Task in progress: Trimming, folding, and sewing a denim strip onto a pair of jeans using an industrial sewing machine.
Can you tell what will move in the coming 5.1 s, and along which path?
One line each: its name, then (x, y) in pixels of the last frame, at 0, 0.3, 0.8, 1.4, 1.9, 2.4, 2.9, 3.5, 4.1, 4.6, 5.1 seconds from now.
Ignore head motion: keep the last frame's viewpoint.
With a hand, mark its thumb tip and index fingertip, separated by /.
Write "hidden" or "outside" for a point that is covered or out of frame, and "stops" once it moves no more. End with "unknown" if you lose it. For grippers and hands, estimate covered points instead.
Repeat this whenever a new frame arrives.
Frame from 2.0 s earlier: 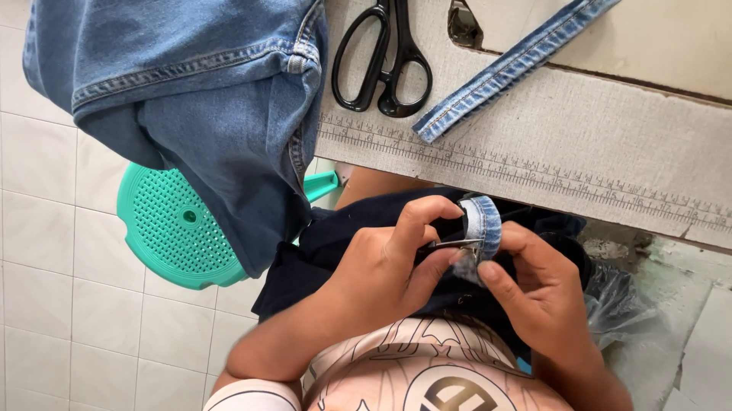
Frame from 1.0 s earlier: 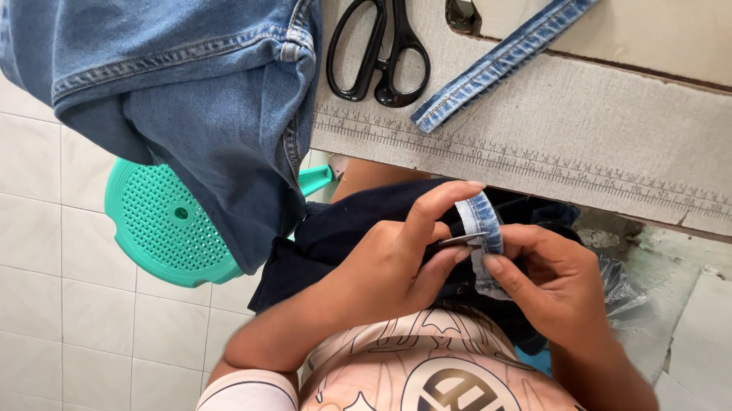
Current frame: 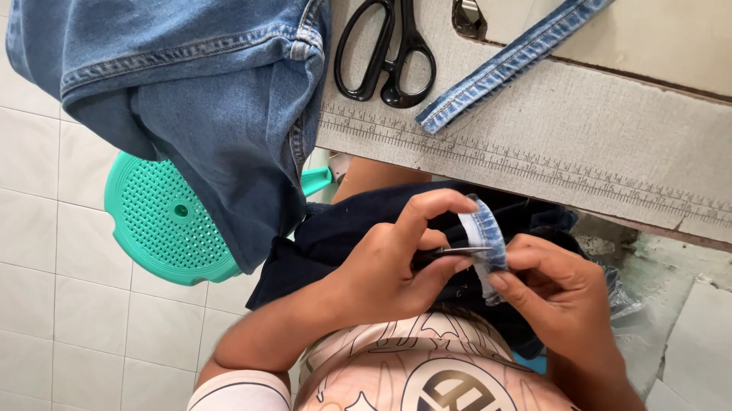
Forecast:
denim hem loop: (489, 240) (489, 240) (480, 251) (478, 239) (495, 242) (477, 236) (483, 245) (478, 241) (478, 233) (479, 245) (473, 236)
small black thread snips: (448, 252) (450, 248) (452, 260) (449, 251) (455, 235) (452, 243) (437, 241) (448, 246) (444, 245) (441, 254) (453, 250)
left hand: (463, 260)/(464, 207) (462, 257)/(463, 196) (461, 265)/(472, 202) (460, 261)/(474, 187) (467, 244)/(464, 177) (460, 252)/(472, 175) (459, 247)/(448, 185) (457, 251)/(458, 192) (457, 253)/(459, 186) (456, 261)/(447, 206) (458, 259)/(468, 207)
right hand: (491, 276)/(488, 272) (494, 271)/(487, 248) (482, 276)/(476, 265) (485, 264)/(480, 259) (500, 266)/(494, 242) (477, 262)/(471, 251) (495, 273)/(485, 244) (479, 262)/(475, 260) (489, 261)/(478, 247) (490, 282)/(478, 262) (482, 260)/(476, 250)

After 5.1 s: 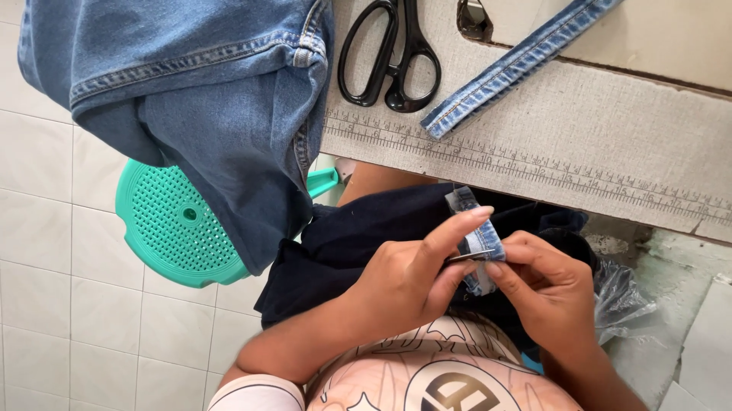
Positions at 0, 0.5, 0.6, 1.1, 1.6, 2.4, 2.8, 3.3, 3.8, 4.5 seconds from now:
denim hem loop: (480, 242) (483, 250) (484, 251) (477, 241) (478, 245) (481, 247) (483, 237) (496, 210) (482, 248) (466, 205)
small black thread snips: (460, 258) (446, 267) (435, 256) (454, 252) (452, 260) (455, 260) (447, 233) (478, 233) (464, 203) hidden
left hand: (465, 266)/(475, 214) (466, 274)/(458, 202) (454, 261)/(442, 192) (465, 266)/(470, 195) (463, 270)/(471, 197) (456, 272)/(455, 196) (472, 243)/(454, 175) (505, 249)/(505, 159) (490, 222)/(487, 147) (469, 239)/(473, 218)
right hand: (489, 267)/(483, 256) (489, 289)/(483, 280) (494, 294)/(489, 288) (489, 263)/(484, 255) (487, 281)/(477, 274) (496, 266)/(485, 257) (497, 243)/(507, 233) (502, 274)/(498, 256) (499, 241)/(497, 259) (489, 223)/(485, 236)

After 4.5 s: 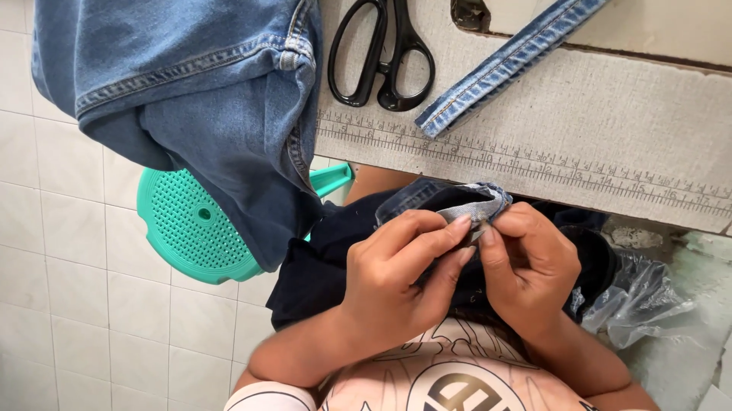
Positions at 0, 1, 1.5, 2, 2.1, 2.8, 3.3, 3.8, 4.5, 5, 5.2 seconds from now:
denim hem loop: (463, 208) (449, 202) (453, 204) (485, 208) (489, 201) (556, 188) (635, 155) (607, 91) (573, 110) (561, 116) (558, 114)
small black thread snips: hidden hidden (418, 225) (474, 268) (500, 268) (619, 119) (639, 118) (628, 156) (583, 155) (555, 165) (555, 160)
left hand: (463, 245)/(467, 223) (459, 236)/(454, 238) (452, 220)/(431, 233) (459, 265)/(486, 251) (487, 266)/(513, 252) (674, 157)/(633, 157) (682, 137)/(662, 142) (642, 170)/(651, 122) (599, 158)/(593, 129) (587, 142)/(569, 148) (576, 149)/(534, 170)
right hand: (489, 226)/(486, 239) (471, 237)/(473, 235) (458, 239)/(456, 246) (482, 281)/(480, 260) (501, 284)/(491, 277) (604, 179)/(597, 196) (643, 165)/(620, 177) (630, 124)/(612, 168) (589, 154)/(575, 171) (568, 161)/(557, 165) (560, 168)/(552, 176)

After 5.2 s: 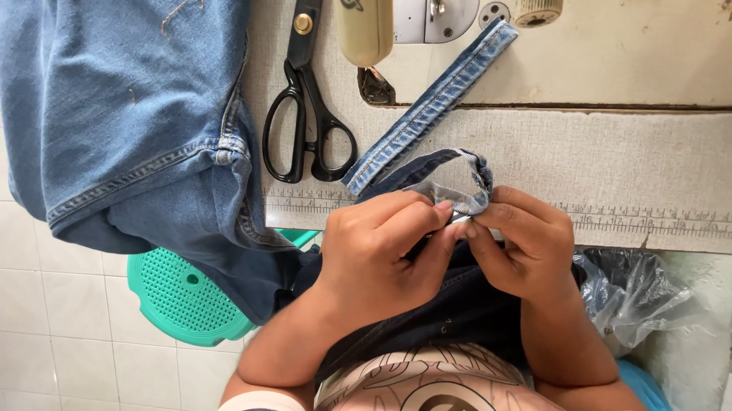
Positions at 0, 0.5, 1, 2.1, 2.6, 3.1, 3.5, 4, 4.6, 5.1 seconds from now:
denim hem loop: (448, 180) (461, 185) (472, 192) (477, 220) (481, 178) (469, 183) (471, 181) (470, 175) (463, 213) (512, 166)
small black thread snips: (440, 228) (430, 215) (435, 203) (465, 190) (481, 220) (473, 223) (460, 213) (445, 202) (467, 193) (469, 184)
left hand: (453, 218)/(427, 237) (467, 215)/(461, 180) (457, 208)/(461, 185) (486, 201)/(477, 190) (480, 233)/(473, 193) (476, 227)/(464, 198) (478, 216)/(470, 210) (465, 203)/(460, 193) (444, 202)/(470, 185) (479, 190)/(474, 156)
right hand: (468, 219)/(466, 226) (469, 220)/(465, 224) (474, 218)/(487, 233) (488, 231)/(482, 229) (496, 205)/(495, 202) (479, 220)/(478, 208) (487, 209)/(481, 205) (473, 213)/(474, 214) (473, 205)/(474, 230) (518, 191)/(499, 204)

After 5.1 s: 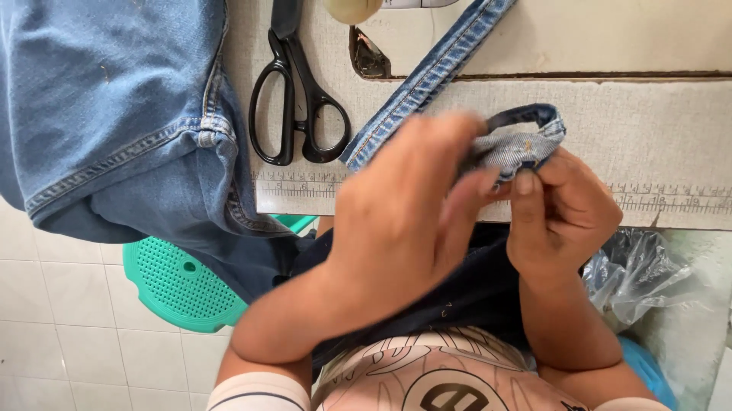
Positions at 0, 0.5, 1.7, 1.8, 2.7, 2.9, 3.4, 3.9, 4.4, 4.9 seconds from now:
denim hem loop: (517, 143) (493, 146) (485, 155) (484, 157) (481, 153) (481, 151) (483, 143) (484, 155) (509, 149) (688, 186)
small black thread snips: (471, 162) (494, 193) (465, 207) (464, 208) (463, 205) (451, 214) (447, 209) (453, 169) (469, 183) (545, 101)
left hand: (483, 169)/(477, 131) (490, 208)/(482, 176) (481, 202)/(456, 203) (480, 203)/(452, 210) (482, 200)/(453, 209) (483, 196)/(451, 214) (481, 183)/(440, 217) (509, 179)/(487, 133) (506, 170)/(502, 165) (579, 137)/(547, 91)
right hand: (524, 169)/(502, 184) (510, 180)/(504, 195) (496, 185)/(482, 186) (493, 185)/(482, 188) (495, 186)/(492, 212) (494, 184)/(485, 200) (487, 182)/(476, 184) (479, 201)/(471, 195) (542, 163)/(522, 153) outside

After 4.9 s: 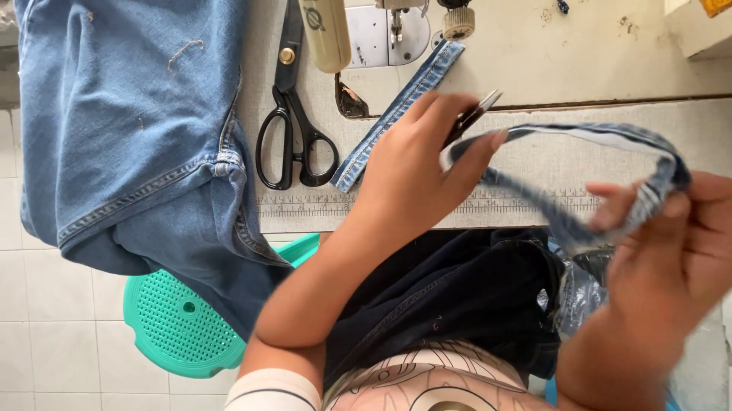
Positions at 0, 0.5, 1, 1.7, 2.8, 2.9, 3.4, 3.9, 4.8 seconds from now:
denim hem loop: (583, 171) (523, 255) (424, 274) (408, 177) (443, 183) (451, 186) (448, 191) (440, 220) (416, 238)
small black thread snips: (471, 118) (483, 104) stops
left hand: (496, 139)/(476, 113) (505, 233)/(493, 238) (335, 279)/(351, 283) (375, 226)/(367, 231) (424, 215)/(428, 198) (432, 221)/(432, 192) (422, 227)/(413, 195) (416, 214)/(422, 199) (394, 223)/(403, 185)
right hand: (677, 201)/(672, 180) (524, 245)/(522, 231) (497, 260)/(486, 264) (494, 126)/(509, 81) (440, 239)/(436, 209) (455, 223)/(445, 217) (462, 225)/(449, 199) (429, 224)/(430, 204) (454, 210)/(451, 208)

